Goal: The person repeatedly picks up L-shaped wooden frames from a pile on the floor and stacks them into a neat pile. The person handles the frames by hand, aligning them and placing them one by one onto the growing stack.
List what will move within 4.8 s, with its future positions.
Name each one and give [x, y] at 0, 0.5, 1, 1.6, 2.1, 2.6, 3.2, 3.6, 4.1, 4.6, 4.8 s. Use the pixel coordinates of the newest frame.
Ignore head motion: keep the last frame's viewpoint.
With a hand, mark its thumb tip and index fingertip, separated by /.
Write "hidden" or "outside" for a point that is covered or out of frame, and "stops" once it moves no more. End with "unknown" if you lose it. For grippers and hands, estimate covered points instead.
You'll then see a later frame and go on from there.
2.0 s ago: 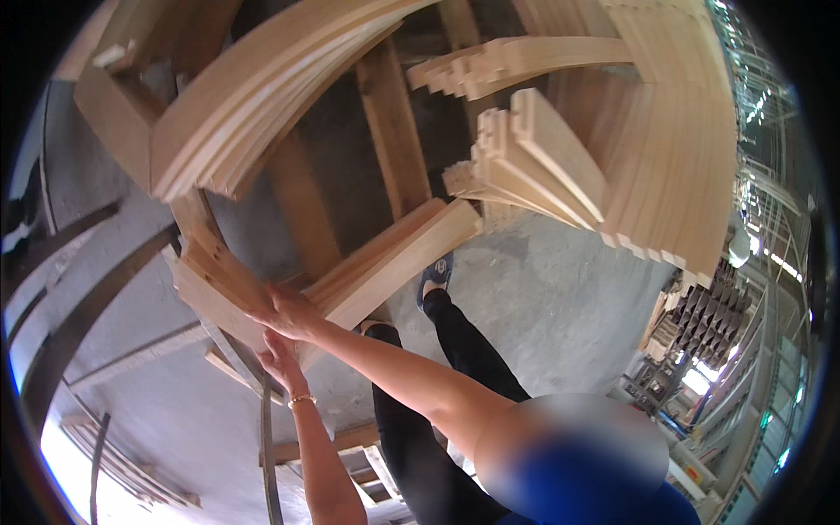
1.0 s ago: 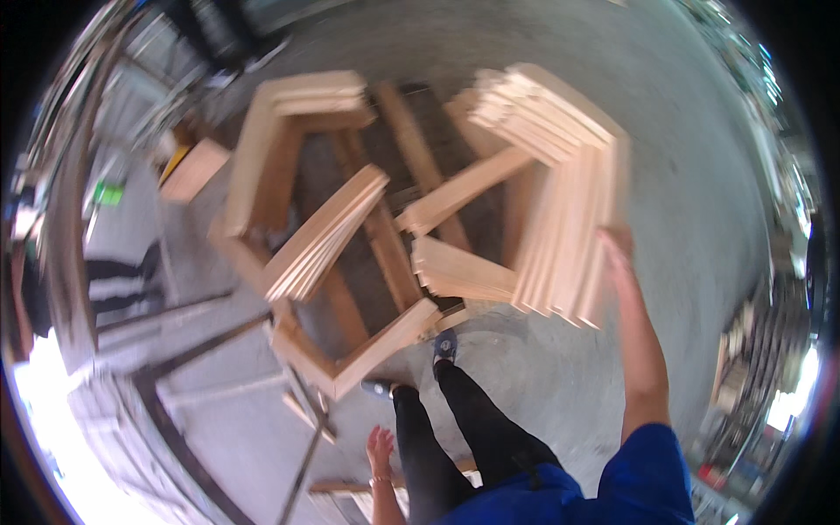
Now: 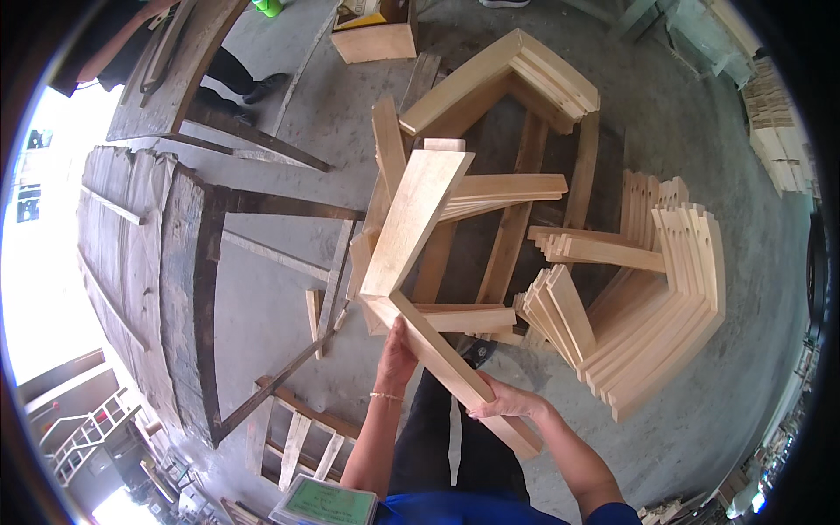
L-shaped wooden frame: [423, 339] [429, 215] [442, 183] [442, 183] [442, 183] [442, 183] hidden hidden hidden hidden hidden
L-shaped wooden frame: [696, 341] [696, 341] [696, 341] [688, 339] [471, 327] [440, 236] [466, 200] [426, 183] stops
L-shaped wooden frame: hidden hidden hidden hidden [696, 336] [696, 336] [696, 336] [696, 336] [692, 338] [517, 326] [476, 379]
left hand: [397, 317]/[409, 307] [383, 215]/[394, 210] [402, 256]/[411, 256] [429, 339]/[427, 334] [379, 284]/[431, 277] [354, 238]/[366, 229] [449, 228]/[445, 175] [440, 211]/[441, 182] [463, 292]/[459, 261] [414, 292]/[485, 291] [360, 335]/[413, 322]
right hand: [473, 413]/[465, 378] [542, 371]/[550, 351] [617, 373]/[644, 363] [652, 377]/[658, 371] [555, 360]/[564, 345] [523, 211]/[508, 187] [488, 405]/[497, 388] [612, 437]/[613, 436] [662, 364]/[673, 362] [599, 373]/[613, 354] [576, 364]/[572, 343]

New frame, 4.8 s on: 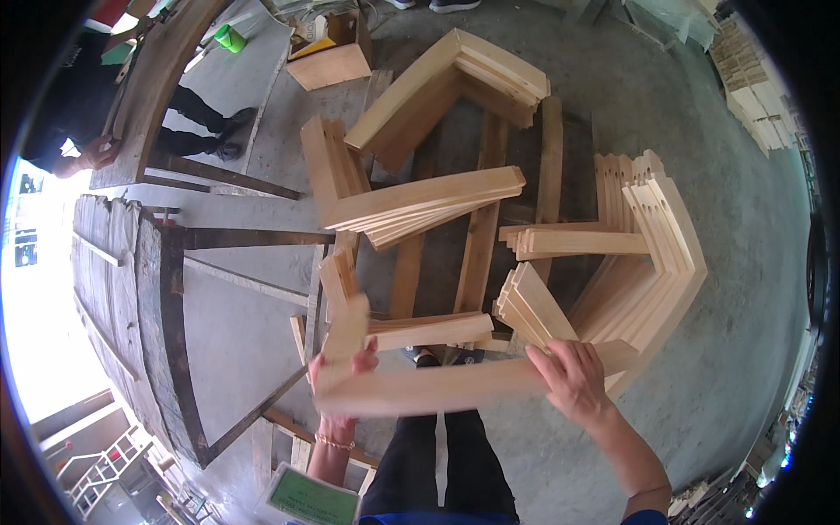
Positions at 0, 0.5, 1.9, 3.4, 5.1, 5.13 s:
L-shaped wooden frame: [417, 388] [367, 248] [409, 187] hidden hidden hidden
L-shaped wooden frame: [680, 308] [680, 308] [679, 321] [404, 183] stops
left hand: [314, 348]/[364, 334] [280, 237]/[291, 233] [402, 247]/[389, 206] [435, 294]/[419, 257] [401, 199]/[393, 161] [402, 198]/[393, 160]
right hand: [545, 367]/[532, 345] [460, 224]/[440, 192] [636, 357]/[649, 359] [518, 413]/[524, 393] [622, 347]/[635, 355] [622, 347]/[634, 355]

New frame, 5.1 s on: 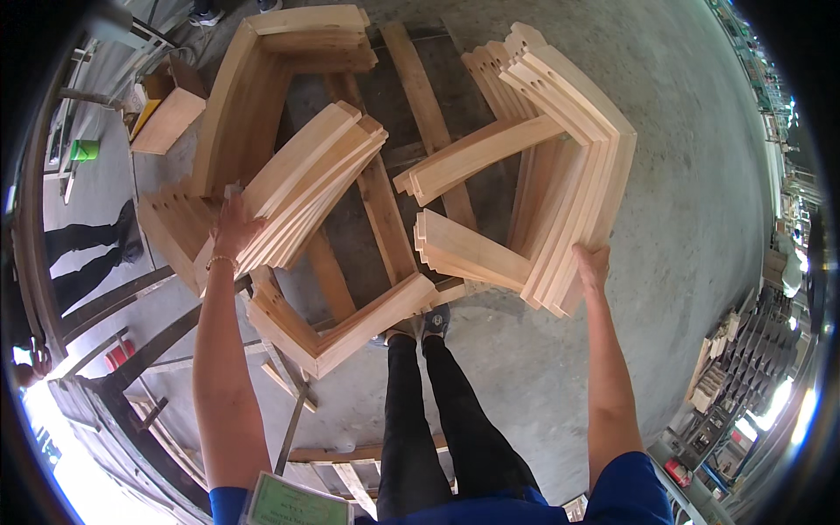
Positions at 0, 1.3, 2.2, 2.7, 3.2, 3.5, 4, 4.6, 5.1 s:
bunch of L-shaped wooden frames: [610, 194] [624, 186] [481, 295] [323, 298] [252, 191] stops
pair of L-shaped wooden frames: hidden hidden [569, 202] [569, 202] [569, 202] [569, 202] [598, 193] [602, 198] [595, 202]
left hand: [265, 221]/[239, 190] [273, 214]/[247, 195] [363, 267]/[363, 248] [225, 355]/[233, 318] [207, 301]/[209, 286] [242, 244]/[204, 202] [247, 235]/[216, 205] [245, 237]/[210, 205] unknown
right hand: [576, 244]/[596, 243] [584, 236]/[607, 237] [601, 392]/[566, 392] [528, 218]/[454, 202] [351, 143]/[354, 141] [493, 237]/[514, 219] [564, 235]/[581, 234] [562, 233]/[577, 232] [587, 211]/[567, 210]

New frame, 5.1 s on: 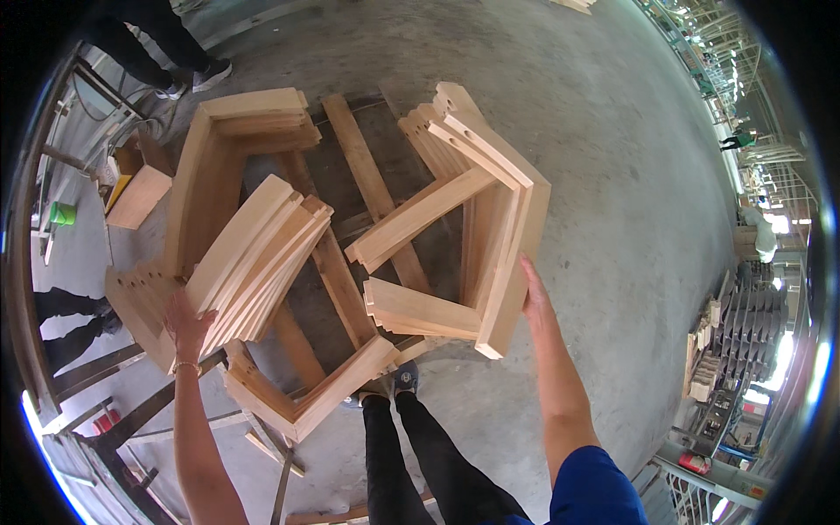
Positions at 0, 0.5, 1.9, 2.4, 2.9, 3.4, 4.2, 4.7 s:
pair of L-shaped wooden frames: [524, 243] [529, 342] [182, 307] [198, 250] stops
L-shaped wooden frame: hidden [504, 271] [504, 271] [504, 271] [492, 268] [473, 299] [333, 435] [324, 413]
right hand: [523, 251]/[507, 253] [527, 383]/[502, 386] [242, 247]/[244, 246] [373, 395]/[375, 387] [454, 337]/[457, 296] [437, 360]/[434, 332] [291, 472]/[289, 449] [334, 415]/[316, 399]

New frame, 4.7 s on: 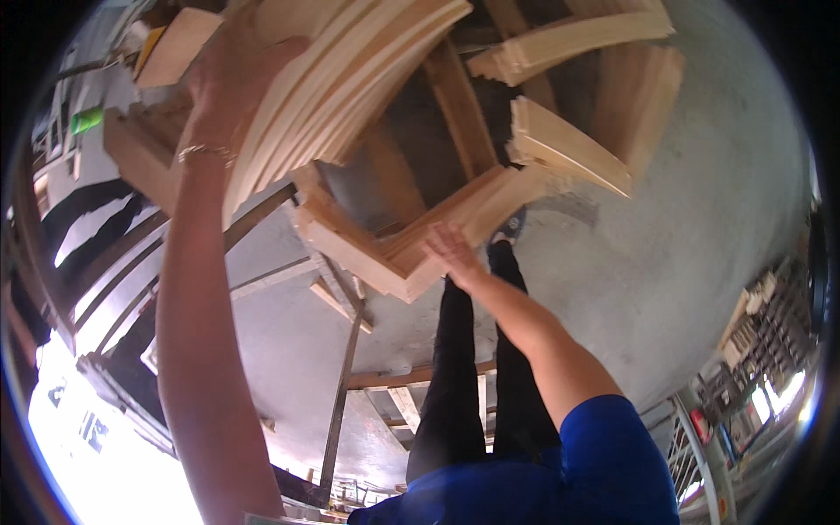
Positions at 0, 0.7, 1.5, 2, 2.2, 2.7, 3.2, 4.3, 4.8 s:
L-shaped wooden frame: [440, 256] [435, 246] [417, 254] [417, 254] [417, 254] hidden hidden hidden hidden
L-shaped wooden frame: [646, 138] [646, 138] [670, 151] [587, 234] [487, 280] [449, 251] [461, 243] hidden hidden
L-shaped wooden frame: hidden hidden hidden hidden [642, 134] [642, 134] [639, 137] [420, 282] [420, 282]
left hand: [314, 42]/[263, 8] [284, 51]/[242, 28] [297, 48]/[254, 24] [311, 44]/[262, 14] [305, 44]/[262, 15] [290, 52]/[248, 26] [288, 51]/[245, 26] [294, 50]/[247, 25] [285, 53]/[249, 33]
right hand: [437, 260]/[418, 239] [424, 252]/[415, 237] [643, 179]/[629, 141] [558, 278]/[546, 272] [447, 318]/[434, 308] [428, 274]/[417, 247] [630, 157]/[617, 143] [507, 215]/[500, 185] [626, 167]/[615, 159]

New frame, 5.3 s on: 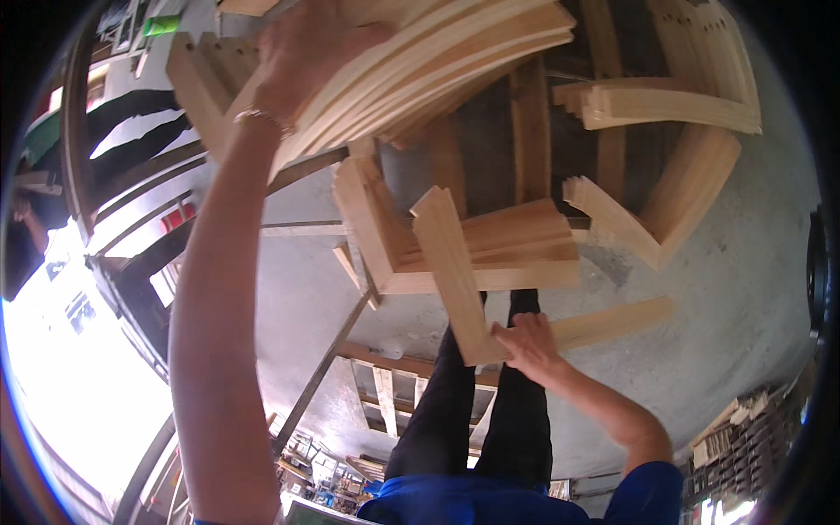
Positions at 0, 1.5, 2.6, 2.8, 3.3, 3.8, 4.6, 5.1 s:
L-shaped wooden frame: [551, 336] [457, 277] hidden hidden hidden hidden hidden hidden
L-shaped wooden frame: [686, 217] [676, 282] [444, 302] [444, 302] [444, 302] [444, 302] hidden hidden
L-shaped wooden frame: hidden [685, 212] [685, 212] [685, 221] [679, 301] [466, 328] [466, 311] [466, 311]
L-shaped wooden frame: hidden hidden hidden hidden [678, 202] [678, 202] [666, 201] [669, 263]
left hand: [377, 23]/outside [398, 27]/outside [334, 28]/outside [323, 31]/outside [360, 31]/outside [383, 21]/outside [293, 37]/outside [395, 27]/outside
right hand: [508, 356]/[496, 327] [665, 305]/[657, 275] [662, 247]/[653, 221] [668, 236]/[657, 219] [658, 321]/[648, 295] [421, 338]/[410, 314] [653, 224]/[648, 209] [657, 283]/[654, 253]

